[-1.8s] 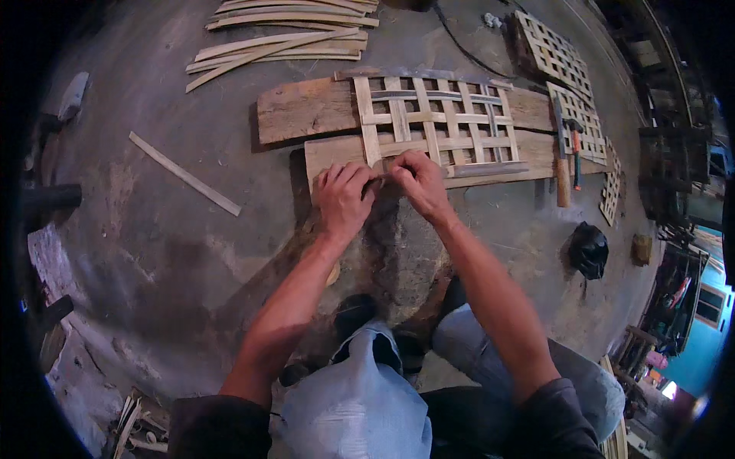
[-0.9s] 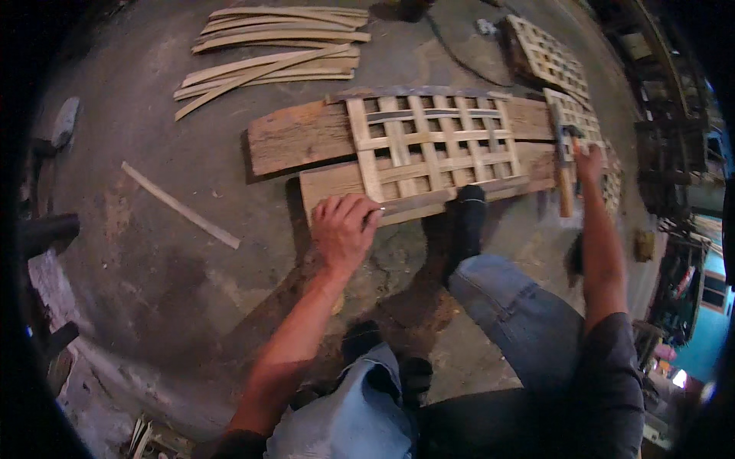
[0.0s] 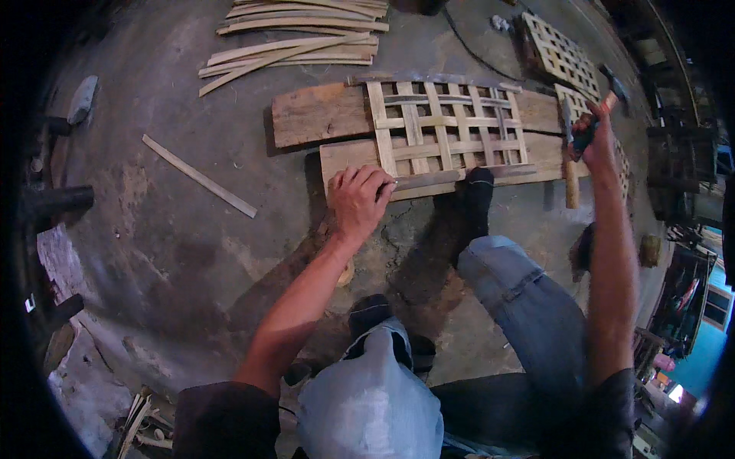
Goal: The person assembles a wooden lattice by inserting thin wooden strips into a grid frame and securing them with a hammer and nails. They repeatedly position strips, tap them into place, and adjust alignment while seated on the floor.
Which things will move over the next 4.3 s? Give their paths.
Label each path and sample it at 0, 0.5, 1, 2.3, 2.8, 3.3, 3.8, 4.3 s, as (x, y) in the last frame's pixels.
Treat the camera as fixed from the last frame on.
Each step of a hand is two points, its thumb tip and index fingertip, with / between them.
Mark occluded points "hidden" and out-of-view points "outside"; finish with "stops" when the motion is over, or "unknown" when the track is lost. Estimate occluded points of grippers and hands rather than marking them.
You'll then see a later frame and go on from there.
claw hammer with orange and green handle: (599, 111) (423, 217) (426, 205) (448, 188) (563, 175) (548, 176) stops
left hand: (393, 187)/(388, 185) (391, 188)/(385, 185) (387, 189)/(384, 182) (381, 193)/(374, 183) (377, 196)/(368, 185) (372, 197)/(363, 186) (380, 196)/(371, 186) (378, 196)/(370, 185)
right hand: (595, 105)/(586, 104) (421, 220)/(425, 205) (416, 214)/(423, 206) (427, 188)/(440, 184) (536, 167)/(547, 168) (522, 168)/(534, 171) (534, 171)/(545, 172) (531, 170)/(544, 170)

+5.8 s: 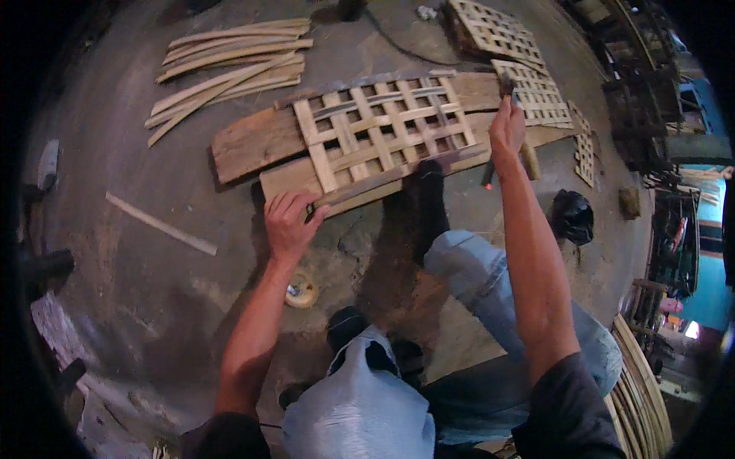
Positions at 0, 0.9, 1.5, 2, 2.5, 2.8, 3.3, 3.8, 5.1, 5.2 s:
claw hammer with orange and green handle: (505, 117) (371, 201) (455, 147) (507, 152) (508, 149) (505, 152) (515, 143) (376, 182) (365, 205) (364, 206)
long brown bamboo edging strip: (403, 172) (399, 171) (388, 176) (406, 175) (408, 171) (403, 173) stops
right hand: (503, 101)/(502, 112) (369, 205)/(366, 206) (435, 145)/(450, 151) (486, 148)/(498, 151) (487, 146)/(500, 147) (484, 144)/(494, 146) (503, 128)/(505, 138) (350, 190)/(365, 182) (360, 214)/(361, 206) (359, 213)/(360, 209)

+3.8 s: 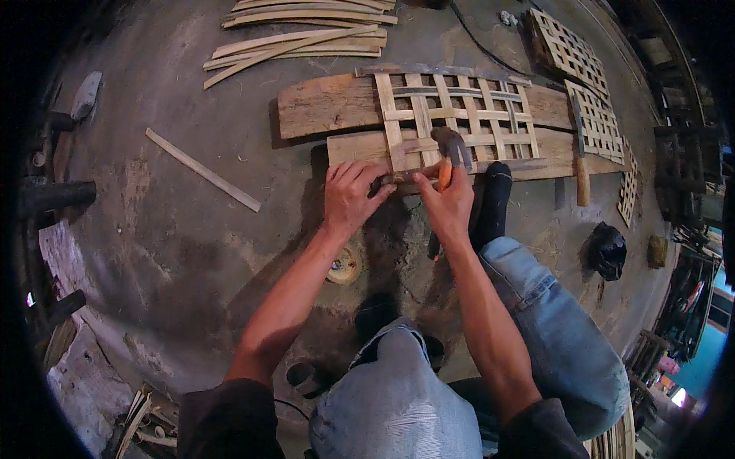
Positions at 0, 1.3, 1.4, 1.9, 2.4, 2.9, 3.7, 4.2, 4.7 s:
claw hammer with orange and green handle: (446, 173) (433, 194) (433, 195) (433, 193) (428, 168) (437, 190) (455, 189) (430, 190) (423, 198)
right hand: (418, 175)/(434, 171) (426, 201)/(426, 193) (425, 200)/(425, 197) (414, 191)/(426, 191) (402, 176)/(420, 165) (427, 197)/(428, 192) (444, 191)/(436, 198) (426, 191)/(426, 199) (414, 203)/(423, 201)

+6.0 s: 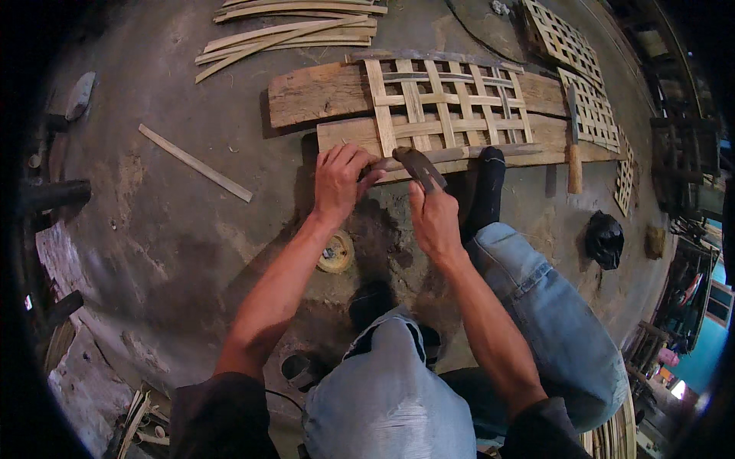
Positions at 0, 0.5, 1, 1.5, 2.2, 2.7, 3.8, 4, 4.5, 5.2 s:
claw hammer with orange and green handle: (423, 179) (581, 103) (499, 245) (507, 255) stops
long brown bamboo edging strip: (463, 153) (462, 153) (462, 153) (462, 153) (462, 153) (462, 153) (462, 153) (462, 153) (451, 159) (450, 160)
left hand: (380, 172)/(373, 160) (336, 127)/(330, 117) (351, 101)/(356, 93) (483, 63)/(495, 64) (310, 320)/(301, 306) (314, 317)/(306, 301) (405, 153)/(403, 142) (428, 156)/(426, 142) (438, 169)/(438, 154) (439, 168)/(440, 153)
right hand: (409, 184)/(417, 186) (574, 99)/(575, 102) (491, 254)/(501, 238) (489, 140)/(487, 57) (595, 247)/(596, 244) (590, 245)/(592, 240) (620, 253)/(621, 248) (608, 235)/(608, 230) (462, 157)/(462, 147) (457, 160)/(456, 151)

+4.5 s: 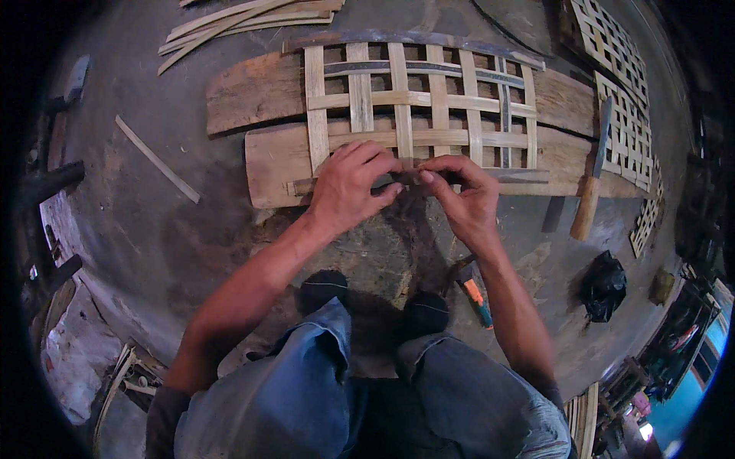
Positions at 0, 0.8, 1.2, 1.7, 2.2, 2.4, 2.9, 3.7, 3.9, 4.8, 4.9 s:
claw hammer with orange and green handle: (473, 291) (473, 291) (473, 291) (473, 291) (473, 291) (473, 291) (490, 285) (641, 265) (693, 214) (437, 224) (439, 229)
long brown bamboo edging strip: (413, 177) (410, 180) (409, 180) (409, 180) (412, 178) (418, 177) (418, 173) (429, 173) (429, 174) (422, 176) (421, 175)
left hand: (394, 188)/(395, 170) (394, 188)/(396, 170) (395, 187)/(396, 170) (399, 185)/(404, 167) (404, 180)/(412, 155) (405, 179)/(412, 157) (404, 174)/(406, 155) (416, 175)/(415, 161) stops
right hand: (424, 179)/(426, 166) (420, 181)/(418, 169) (418, 185)/(419, 173) (419, 187)/(418, 174) (423, 189)/(420, 175) (463, 211)/(468, 197) (488, 294)/(496, 287) (627, 252)/(625, 238) (681, 194)/(661, 171) (434, 221)/(444, 215) (434, 221)/(443, 217)

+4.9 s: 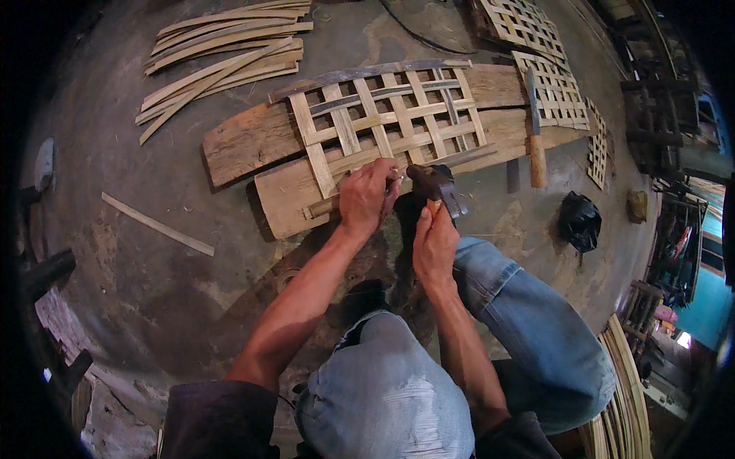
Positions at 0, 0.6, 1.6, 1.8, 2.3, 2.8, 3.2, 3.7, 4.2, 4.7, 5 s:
claw hammer with orange and green handle: (434, 207) (435, 210) (514, 198) (496, 209) (488, 213) stops
left hand: (394, 181)/(394, 167) (395, 181)/(392, 160) (396, 181)/(393, 156) (399, 182)/(397, 157) (385, 182)/(387, 153) (377, 176)/(378, 148) (378, 175)/(378, 147) (381, 174)/(382, 151) (385, 180)/(387, 161) (390, 184)/(395, 163) (387, 180)/(385, 164)
right hand: (424, 208)/(429, 204) (432, 215)/(434, 207) (507, 191)/(512, 197) (490, 204)/(497, 212) (417, 161)/(416, 155) (408, 162)/(406, 154) (409, 166)/(406, 156) (442, 144)/(444, 140) (410, 180)/(414, 176) (404, 183)/(409, 177) (416, 181)/(420, 175)

